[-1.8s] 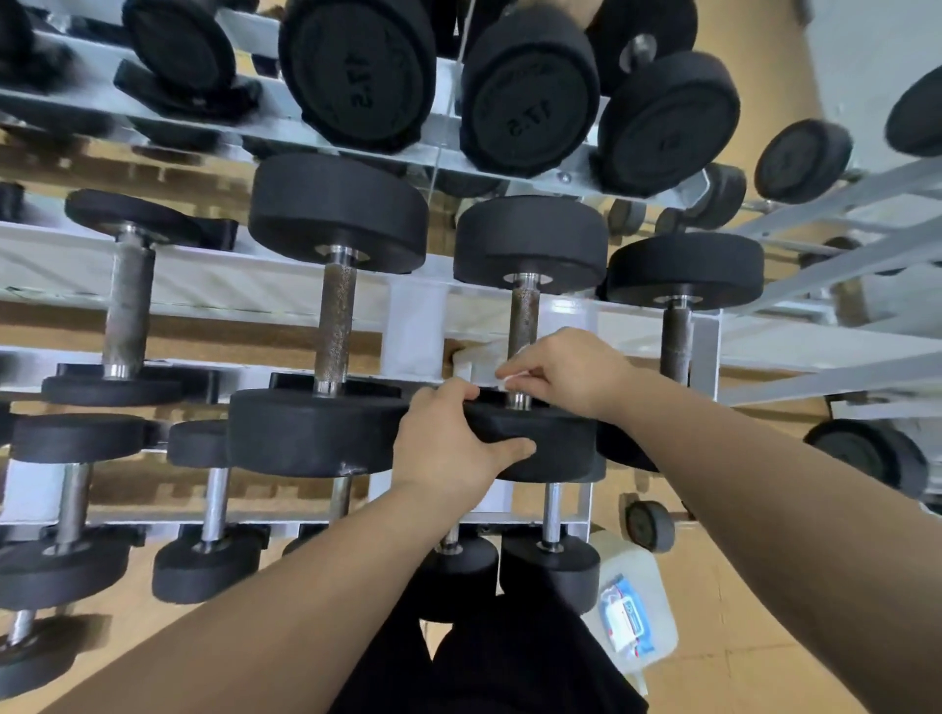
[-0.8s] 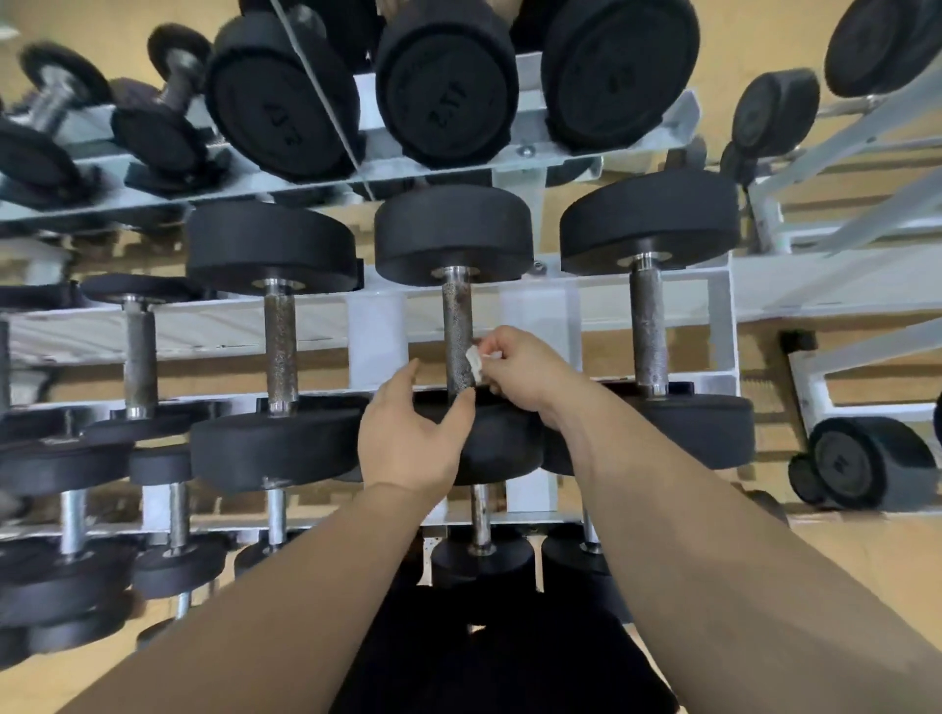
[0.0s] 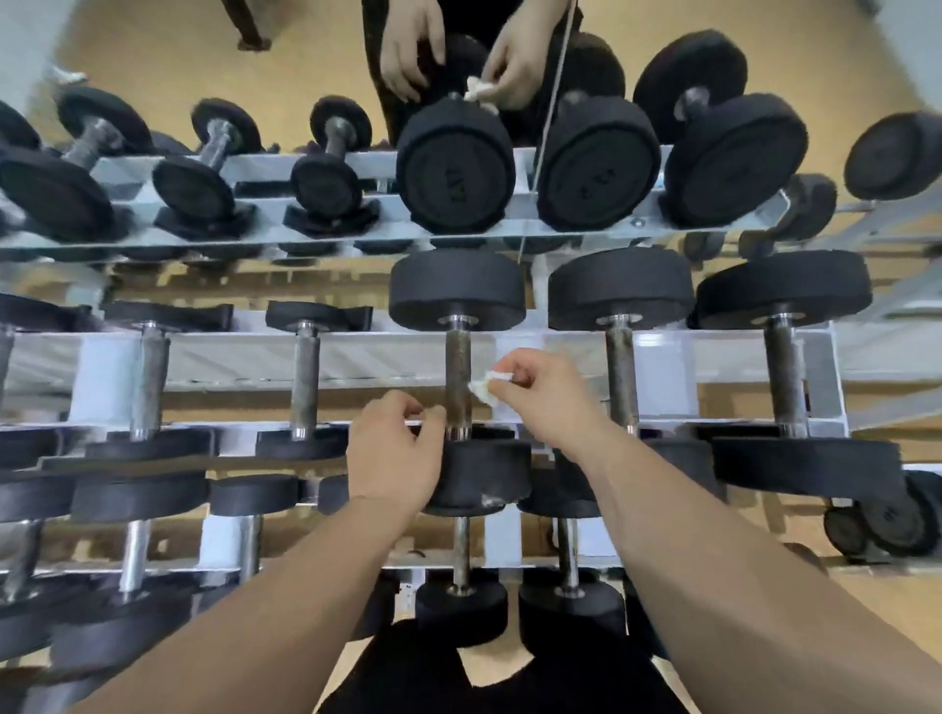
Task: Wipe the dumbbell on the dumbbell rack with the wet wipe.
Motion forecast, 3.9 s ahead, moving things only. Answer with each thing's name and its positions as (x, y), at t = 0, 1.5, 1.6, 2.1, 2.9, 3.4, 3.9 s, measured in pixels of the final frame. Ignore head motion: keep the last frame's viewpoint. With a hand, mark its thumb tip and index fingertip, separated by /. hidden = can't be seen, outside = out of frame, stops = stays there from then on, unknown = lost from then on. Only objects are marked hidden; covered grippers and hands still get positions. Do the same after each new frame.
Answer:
white wet wipe: (487, 387) (444, 348) (447, 360) (448, 391) (447, 341) (444, 352) (440, 374)
left hand: (432, 405)/(424, 413) (429, 418)/(421, 411) (428, 420)/(422, 411) (429, 417)/(418, 398) (430, 420)/(419, 398) (432, 420)/(416, 398) (443, 442)/(397, 404)
right hand: (493, 382)/(492, 374) (447, 342)/(441, 335) (452, 365)/(443, 358) (454, 394)/(446, 389) (454, 334)/(446, 328) (448, 352)/(442, 346) (439, 372)/(440, 367)

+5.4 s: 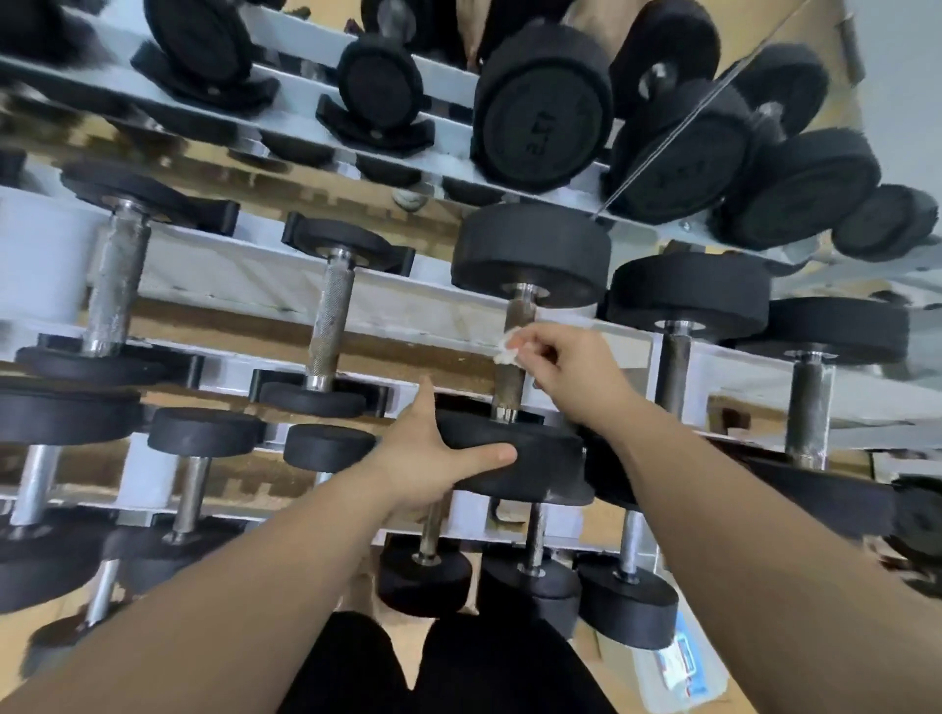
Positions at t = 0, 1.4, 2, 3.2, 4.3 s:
white wet wipe: (508, 350) (531, 312) (526, 334) (516, 356) (518, 330)
left hand: (524, 446)/(428, 372) (527, 358)/(473, 363) (531, 358)/(469, 364) (527, 360)/(479, 380) (531, 358)/(483, 378)
right hand: (521, 353)/(511, 348) (530, 315)/(539, 313) (532, 331)/(528, 332) (524, 346)/(519, 348) (515, 332)/(511, 324)

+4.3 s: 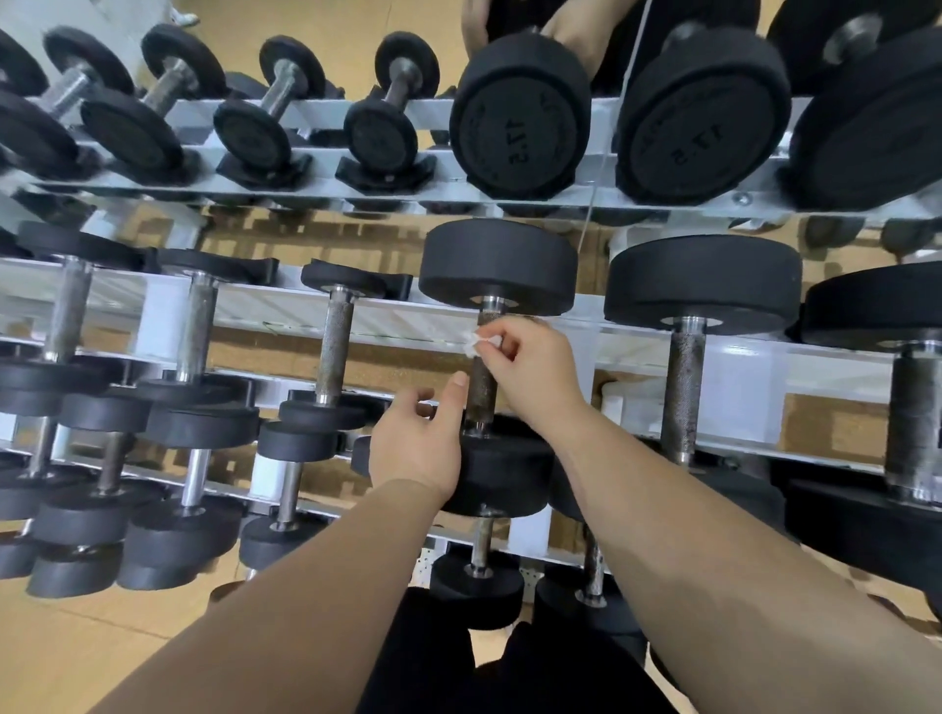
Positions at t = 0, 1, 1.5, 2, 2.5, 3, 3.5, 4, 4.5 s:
white wet wipe: (481, 343) (479, 327) (474, 325) (480, 339) (362, 376) (324, 372) (318, 337) (321, 323) (321, 311)
left hand: (457, 371)/(446, 392) (446, 434)/(425, 397) (433, 444)/(403, 393) (444, 446)/(398, 403) (330, 420)/(326, 399) (289, 410)/(246, 430) (298, 411)/(269, 408) stops
right hand: (477, 345)/(474, 337) (480, 328)/(482, 324) (473, 320)/(473, 316) (488, 338)/(483, 339) (368, 369)/(367, 372) (328, 374)/(325, 360) (323, 338)/(328, 338) (322, 327)/(319, 323) (321, 316)/(319, 309)

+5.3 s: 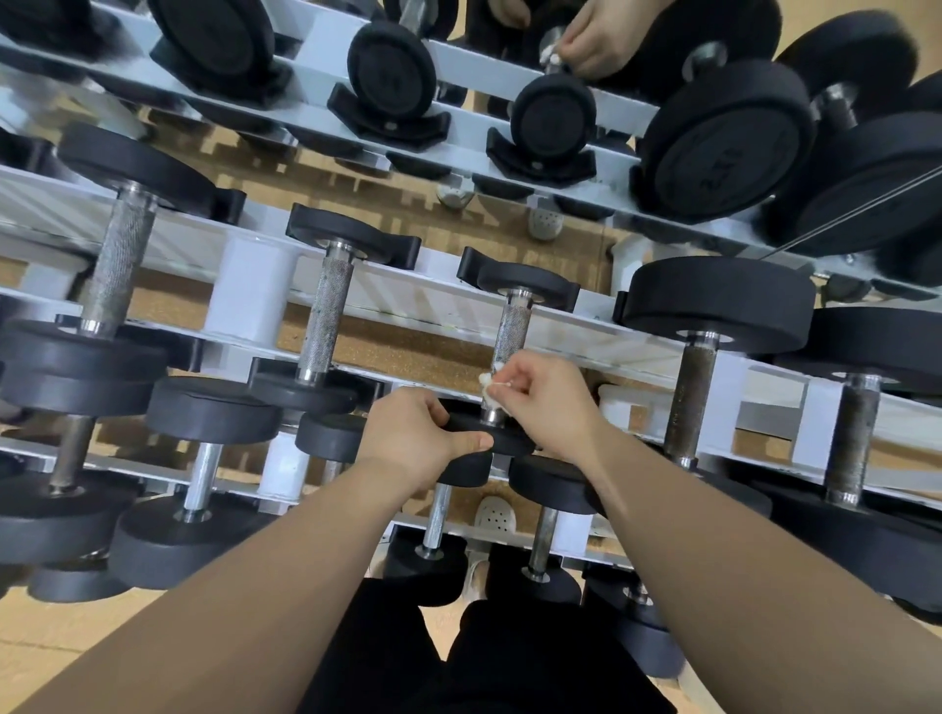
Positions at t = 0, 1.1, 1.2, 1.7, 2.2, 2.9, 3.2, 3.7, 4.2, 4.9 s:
white wet wipe: (487, 383) (508, 353) (511, 334) (504, 326) (492, 352) (519, 359) (523, 333) (514, 330) (526, 326) (491, 371)
small black dumbbell: (506, 358) (506, 359) (505, 362) (505, 362) (505, 361) (533, 363) (532, 364) (518, 360) (500, 359) (485, 351)
left hand: (491, 438)/(445, 428) (489, 436)/(443, 424) (489, 435)/(444, 425) (491, 438)/(446, 427) (493, 438)/(448, 416) (552, 451)/(483, 436) (552, 448)/(480, 436) (520, 441)/(476, 435) (535, 442)/(464, 405) (513, 440)/(429, 366)
right hand: (491, 385)/(496, 387) (503, 347)/(512, 351) (512, 316)/(517, 319) (510, 324)/(503, 324) (498, 346)/(498, 349) (521, 363)/(514, 353) (524, 340)/(525, 346) (520, 325)/(515, 325) (535, 329)/(532, 323) (497, 370)/(499, 376)

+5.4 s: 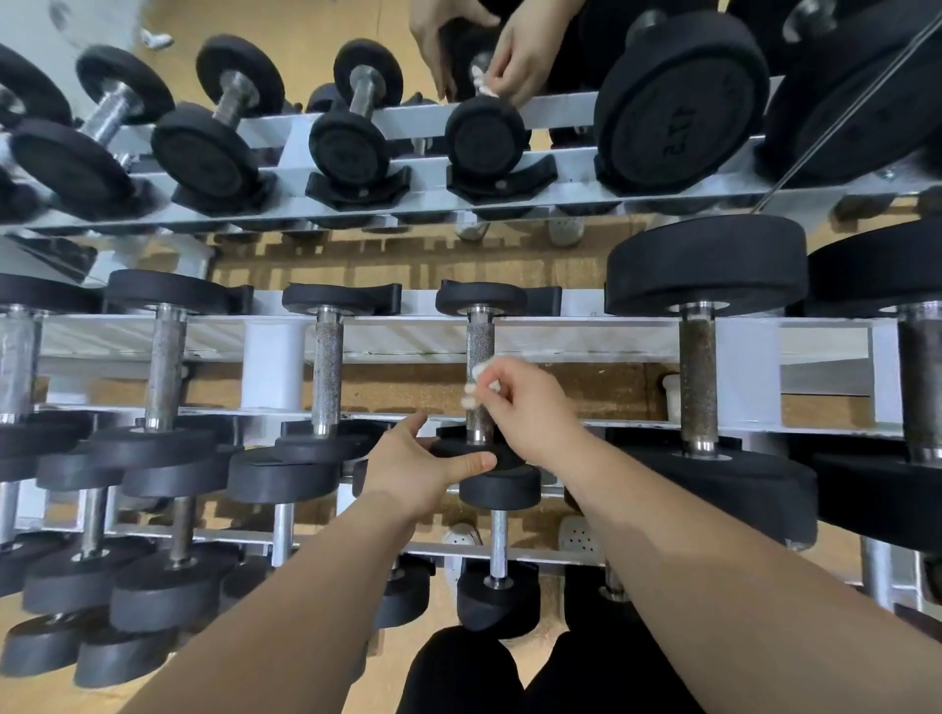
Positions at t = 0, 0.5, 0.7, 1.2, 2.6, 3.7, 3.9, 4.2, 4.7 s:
white wet wipe: (475, 387) (475, 395) (472, 379) (490, 357) (491, 348) (485, 423) (488, 347) (470, 411) (388, 424)
small black dumbbell: (480, 374) (480, 376) (481, 376) (495, 379) (509, 379) (502, 372) stops
left hand: (495, 454)/(424, 405) (494, 454)/(424, 404) (497, 457)/(428, 407) (517, 458)/(439, 415) (494, 454)/(448, 414) (474, 452)/(439, 416) (471, 454)/(439, 421) (453, 428)/(448, 431) (369, 431)/(374, 434)
right hand: (482, 386)/(480, 391) (473, 395)/(481, 399) (473, 370)/(476, 371) (483, 364)/(494, 331) (488, 348)/(485, 339) (495, 422)/(486, 419) (495, 340)/(487, 336) (478, 407)/(471, 407) (390, 428)/(385, 417)

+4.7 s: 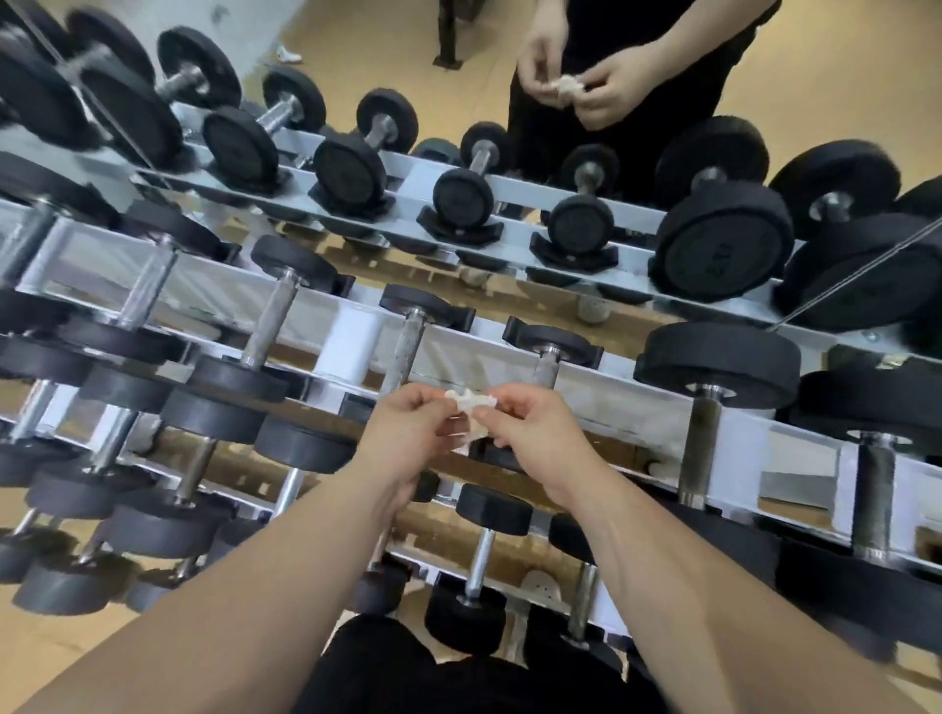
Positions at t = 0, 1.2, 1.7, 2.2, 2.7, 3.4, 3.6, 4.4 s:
white wet wipe: (471, 405) (383, 388) (410, 375) (394, 346) (405, 333) (381, 372) (397, 331) (404, 330)
left hand: (452, 408)/(458, 409) (368, 397)/(368, 384) (395, 369)/(409, 373) (355, 362)/(350, 379) (354, 367)/(356, 383) stops
right hand: (474, 407)/(471, 399) (392, 382)/(396, 373) (410, 373)/(408, 366) (399, 341)/(399, 334) (403, 332)/(402, 327) (381, 362)/(380, 371) (401, 335)/(399, 328) (408, 324)/(404, 321)

